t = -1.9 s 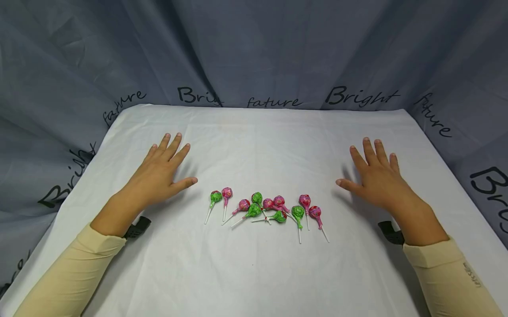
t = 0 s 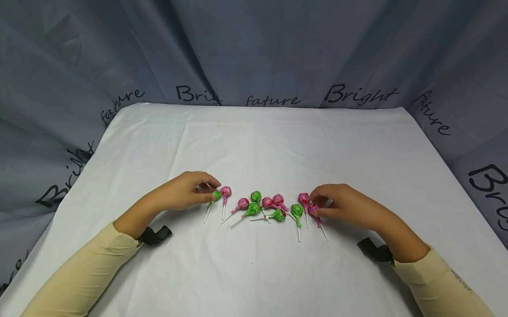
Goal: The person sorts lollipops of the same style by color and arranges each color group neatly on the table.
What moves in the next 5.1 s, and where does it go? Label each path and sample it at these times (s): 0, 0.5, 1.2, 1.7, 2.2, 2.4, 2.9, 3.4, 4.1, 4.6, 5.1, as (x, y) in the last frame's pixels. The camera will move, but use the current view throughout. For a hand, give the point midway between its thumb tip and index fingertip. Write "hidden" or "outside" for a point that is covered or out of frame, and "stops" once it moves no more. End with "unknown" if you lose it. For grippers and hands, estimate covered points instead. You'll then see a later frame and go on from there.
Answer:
green lollipop: (216, 195) (216, 195) (216, 196) (216, 193) (215, 173) (216, 162) (225, 145) (234, 124) (240, 123) stops
left hand: (223, 193) (224, 194) (223, 195) (222, 193) (221, 174) (222, 163) (232, 145) (242, 125) (247, 122) stops

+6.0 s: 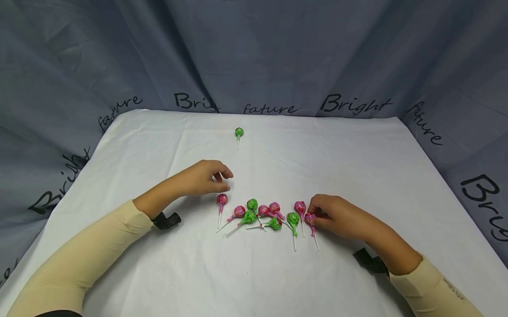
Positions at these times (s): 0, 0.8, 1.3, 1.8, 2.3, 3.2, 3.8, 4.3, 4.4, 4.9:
pink lollipop: (310, 219) (310, 219) (309, 201) (297, 176) (265, 161) (239, 151) stops
left hand: (236, 183) (231, 202) stops
right hand: (317, 222) (317, 222) (317, 204) (304, 179) (271, 162) (247, 149) (245, 151) (245, 151) (245, 150) (259, 142)

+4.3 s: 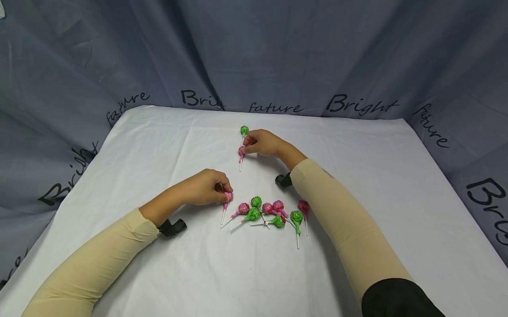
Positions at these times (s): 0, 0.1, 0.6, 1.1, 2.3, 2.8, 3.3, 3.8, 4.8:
pink lollipop: (228, 196) (228, 197) (228, 197) (228, 197) (229, 198) (229, 197) (238, 168) (251, 150) (257, 150)
left hand: (235, 198) (235, 198) (236, 198) (236, 199) (236, 199) (235, 197) (246, 170) (260, 150) (264, 151)
right hand: (251, 149) (251, 148) (265, 141) (297, 169) (311, 210) stops

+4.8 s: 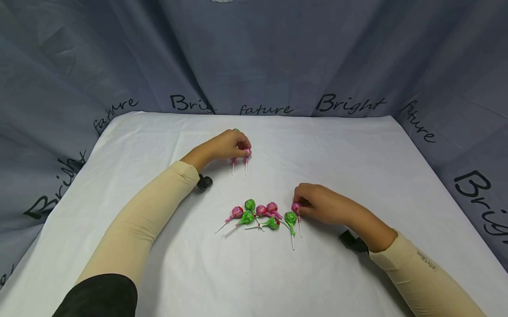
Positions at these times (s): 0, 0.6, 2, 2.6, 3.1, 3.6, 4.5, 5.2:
pink lollipop: (296, 208) (296, 207) (295, 208) (295, 206) (285, 177) (270, 157) (258, 156) (258, 155)
left hand: (256, 152) (255, 153) (245, 215) stops
right hand: (303, 210) (303, 210) (303, 209) (303, 208) (292, 180) (276, 159) (264, 154) (264, 155)

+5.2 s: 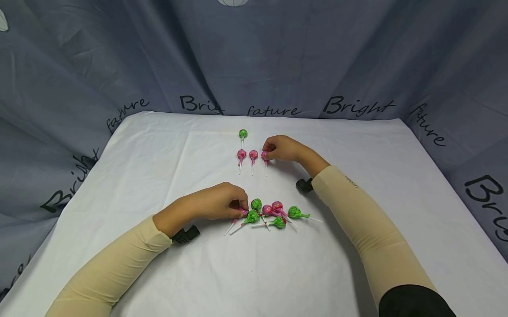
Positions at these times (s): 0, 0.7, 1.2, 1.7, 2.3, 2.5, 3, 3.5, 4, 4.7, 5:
pink lollipop: (244, 212) (244, 212) (244, 212) (244, 212) (244, 213) (244, 213) (244, 213) (244, 201) (266, 164) (277, 151) (279, 153)
left hand: (250, 215) (250, 215) (250, 215) (249, 215) (250, 215) (250, 215) (250, 215) (253, 201) (275, 166) (285, 151) (287, 154)
right hand: (271, 155) (273, 153) (286, 175) (295, 203) (302, 218) stops

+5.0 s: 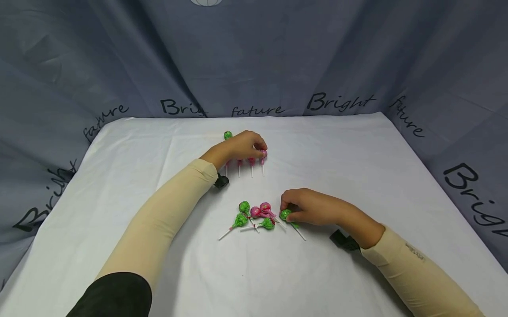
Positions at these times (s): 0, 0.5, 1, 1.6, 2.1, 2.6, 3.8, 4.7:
green lollipop: (285, 215) (285, 216) (285, 215) (285, 215) (285, 215) (284, 214) (260, 153) (235, 132)
left hand: (272, 153) (273, 155) (271, 155) (255, 210) (248, 222) (246, 223) stops
right hand: (292, 218) (292, 218) (291, 218) (291, 218) (291, 218) (291, 217) (265, 154) (241, 131)

